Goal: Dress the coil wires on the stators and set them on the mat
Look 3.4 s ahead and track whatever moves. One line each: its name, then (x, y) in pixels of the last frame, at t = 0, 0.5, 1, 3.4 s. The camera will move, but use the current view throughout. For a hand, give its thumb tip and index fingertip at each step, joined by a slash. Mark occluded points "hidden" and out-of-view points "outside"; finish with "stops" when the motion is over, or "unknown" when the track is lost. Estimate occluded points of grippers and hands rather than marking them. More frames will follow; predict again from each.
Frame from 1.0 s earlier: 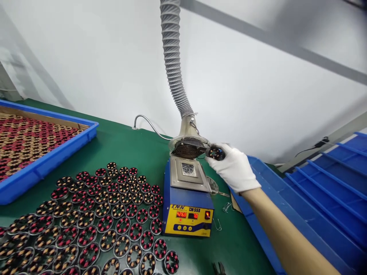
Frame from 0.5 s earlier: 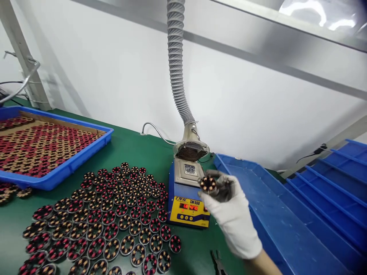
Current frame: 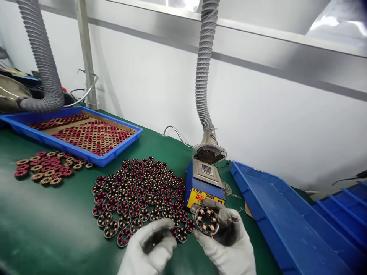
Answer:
metal-rimmed stator with copper coils: (206, 221) (196, 245) (187, 266) hidden
left hand: (175, 239)/(171, 226) (182, 245)/(186, 219) (178, 253)/(179, 246) outside
right hand: (194, 230)/(217, 224) (215, 239)/(191, 234) (206, 268)/(186, 249) (96, 236)/(102, 224)

